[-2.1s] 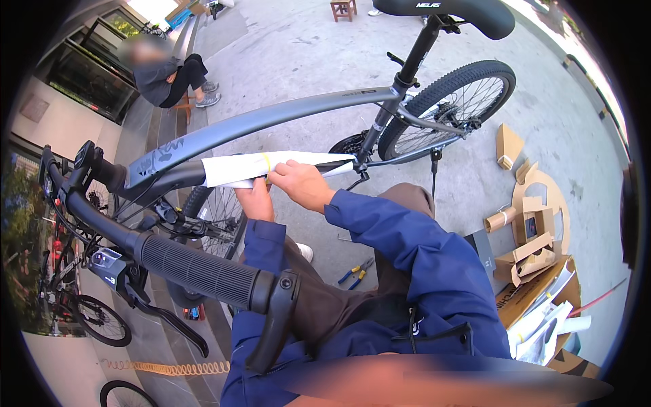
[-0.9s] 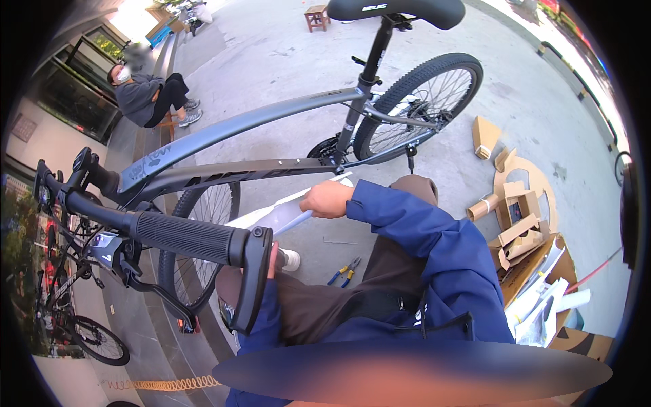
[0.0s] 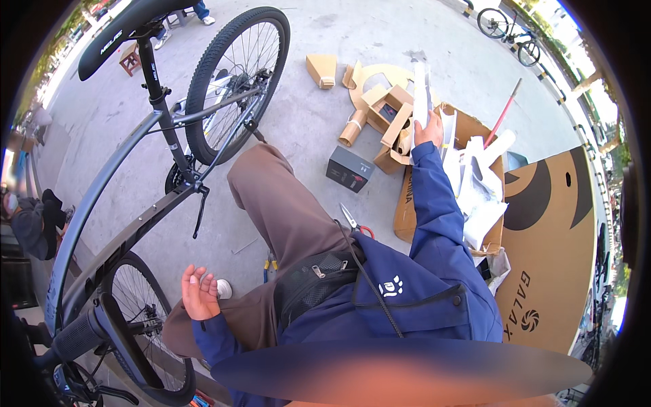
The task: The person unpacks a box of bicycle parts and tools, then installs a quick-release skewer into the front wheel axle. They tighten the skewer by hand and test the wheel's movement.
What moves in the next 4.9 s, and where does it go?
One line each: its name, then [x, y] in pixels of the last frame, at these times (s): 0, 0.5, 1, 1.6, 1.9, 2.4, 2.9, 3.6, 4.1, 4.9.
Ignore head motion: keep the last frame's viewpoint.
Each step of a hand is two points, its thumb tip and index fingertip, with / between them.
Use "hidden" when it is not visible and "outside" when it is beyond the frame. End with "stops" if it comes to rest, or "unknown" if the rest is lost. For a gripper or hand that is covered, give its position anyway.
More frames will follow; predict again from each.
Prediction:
gray mountain bicycle: [142, 214] [142, 214] [142, 214] [129, 208] [131, 196] [130, 183] [148, 178] [142, 176] [130, 180] [130, 180]
white protective frame wrap: [421, 97] [385, 94] stops
black Melas cardboard box: [349, 169] [345, 167] [337, 188] [337, 188] [337, 188] [337, 188] [337, 188] [321, 179] [193, 169] [165, 264]
left hand: [190, 277]/[190, 266] [193, 274]/[194, 266] [136, 342]/[127, 351] [85, 303]/[84, 311] [75, 275]/[67, 295] [73, 247]/[62, 264] [80, 238]/[72, 254] [108, 261]/[92, 262] [136, 254]/[150, 240] [138, 289]/[143, 279]
right hand: [418, 120]/[431, 110] [350, 176]/[358, 168] [265, 103]/[264, 89] [165, 123]/[174, 102] [165, 111]/[173, 92] [172, 97]/[181, 81] [318, 168]/[328, 154] [331, 173]/[350, 164] [221, 132]/[218, 143] [185, 229]/[193, 237]

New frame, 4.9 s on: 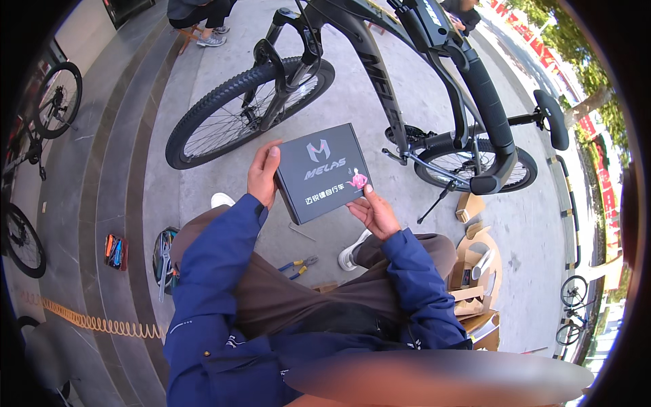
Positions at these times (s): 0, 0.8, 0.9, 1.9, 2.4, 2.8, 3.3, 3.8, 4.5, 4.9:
black Melas cardboard box: [321, 173] [327, 180] [326, 180] [335, 216] [322, 232] [316, 223] [324, 210] [327, 205] stops
left hand: [274, 147]/[281, 143] [259, 150]/[275, 149] [259, 149]/[274, 149] [310, 209]/[309, 192] [304, 207]/[310, 191] [305, 201]/[303, 189] [303, 197]/[302, 187] [299, 188]/[300, 177] [301, 189]/[303, 179] [298, 187]/[297, 177]
right hand: [370, 186]/[352, 189] [375, 203]/[380, 171] [373, 207]/[380, 171] [400, 174]/[416, 159] [372, 187]/[375, 181] [333, 226]/[338, 209] [310, 239]/[323, 201] [316, 232]/[323, 220] [340, 205]/[346, 201] [335, 243]/[333, 213]

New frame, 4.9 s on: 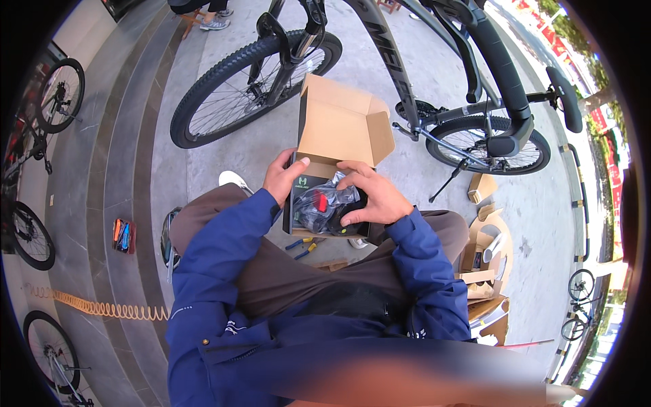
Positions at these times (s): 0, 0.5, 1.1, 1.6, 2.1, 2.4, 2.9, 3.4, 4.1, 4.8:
black Melas cardboard box: [331, 178] [338, 175] [343, 171] [345, 170] [335, 186] [343, 183] [333, 185] [339, 183] [325, 178] [341, 191]
clear plastic parts bag: [325, 207] [430, 164] hidden hidden hidden hidden hidden hidden hidden hidden
left hand: [305, 160]/[305, 150] [302, 147]/[310, 142] [307, 143]/[319, 138] [320, 142]/[327, 136] [313, 150]/[311, 135] [316, 168]/[311, 151] [304, 162]/[302, 165] [306, 157]/[305, 144] [290, 158]/[287, 152] [313, 167]/[310, 164]
right hand: [344, 216]/[341, 185] [456, 198]/[463, 159] [396, 263]/[405, 266] [463, 203]/[456, 193] [367, 203]/[366, 203] [371, 212]/[378, 206] [369, 220]/[363, 214] [377, 211]/[396, 195] [383, 223]/[384, 198] [373, 201]/[372, 187]

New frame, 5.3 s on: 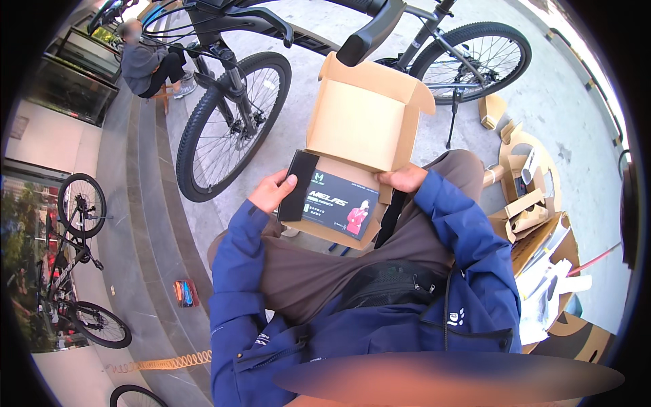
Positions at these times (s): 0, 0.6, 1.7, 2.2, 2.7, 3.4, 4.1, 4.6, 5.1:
black Melas cardboard box: [341, 188] [343, 178] [344, 171] [359, 157] [419, 125] [530, 161] stops
clear plastic parts bag: hidden hidden hidden hidden [447, 245] [447, 245] [433, 241] [431, 242] [460, 182]
left hand: [297, 177]/[302, 174] [305, 186]/[291, 148] [256, 153]/[273, 148] [254, 150]/[272, 143] [295, 150]/[329, 149] [292, 173]/[312, 173] [289, 179]/[301, 181] [294, 185]/[303, 188] [296, 168]/[308, 168]
right hand: [377, 177]/[370, 164] [377, 172]/[374, 159] [396, 167]/[387, 153] [423, 159]/[413, 136] [482, 162]/[475, 147] [469, 179]/[474, 182] [425, 243]/[441, 244] [438, 247]/[441, 250] [437, 175]/[440, 180]

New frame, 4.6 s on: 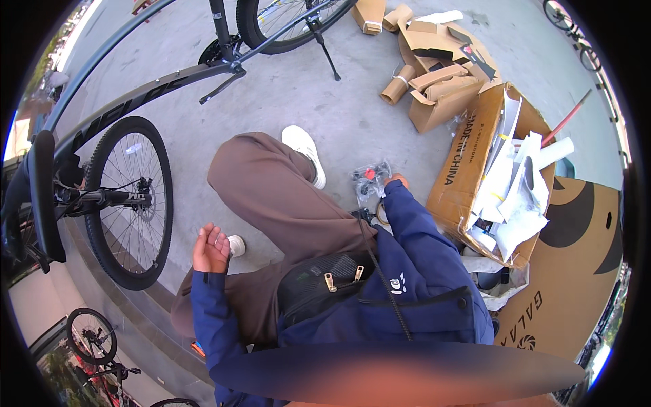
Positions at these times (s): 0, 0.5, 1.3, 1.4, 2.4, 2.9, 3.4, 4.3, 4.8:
clear plastic parts bag: [371, 184] [338, 136] [168, 275] [184, 263] [209, 244] [218, 243] [215, 245] [153, 249] [152, 261]
left hand: [199, 230]/[209, 225] [178, 230]/[190, 220] [183, 201]/[187, 197] [201, 207]/[205, 202] [244, 208]/[248, 205] [247, 209]/[254, 207] [250, 212]/[254, 212] [177, 233]/[180, 231] [180, 235]/[182, 229]
right hand: [385, 179]/[391, 179] [330, 123]/[338, 124] [202, 194]/[208, 199] [219, 198]/[224, 203] [241, 205]/[246, 210] [248, 210]/[254, 212] [251, 214]/[257, 213] [226, 166]/[237, 179] [214, 161]/[215, 185]

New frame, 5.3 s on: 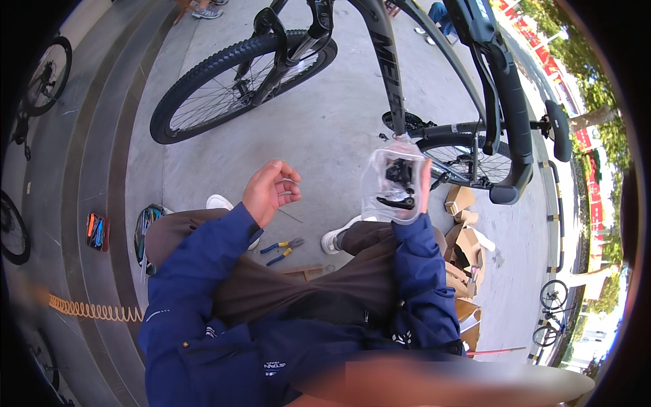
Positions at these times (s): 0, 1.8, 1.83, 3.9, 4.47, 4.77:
black quick-release skewer: hidden hidden hidden [457, 203] [313, 170] [299, 184]
left hand: [277, 163]/[288, 172] [296, 168]/[299, 181] [296, 168]/[299, 181] [303, 159]/[306, 163] [314, 181]/[317, 170] [294, 166]/[290, 145]
right hand: [432, 160]/[398, 144] [432, 348]/[434, 344] [423, 346]/[424, 343] [463, 180]/[469, 175] [320, 156]/[318, 136] [301, 196]/[293, 181]

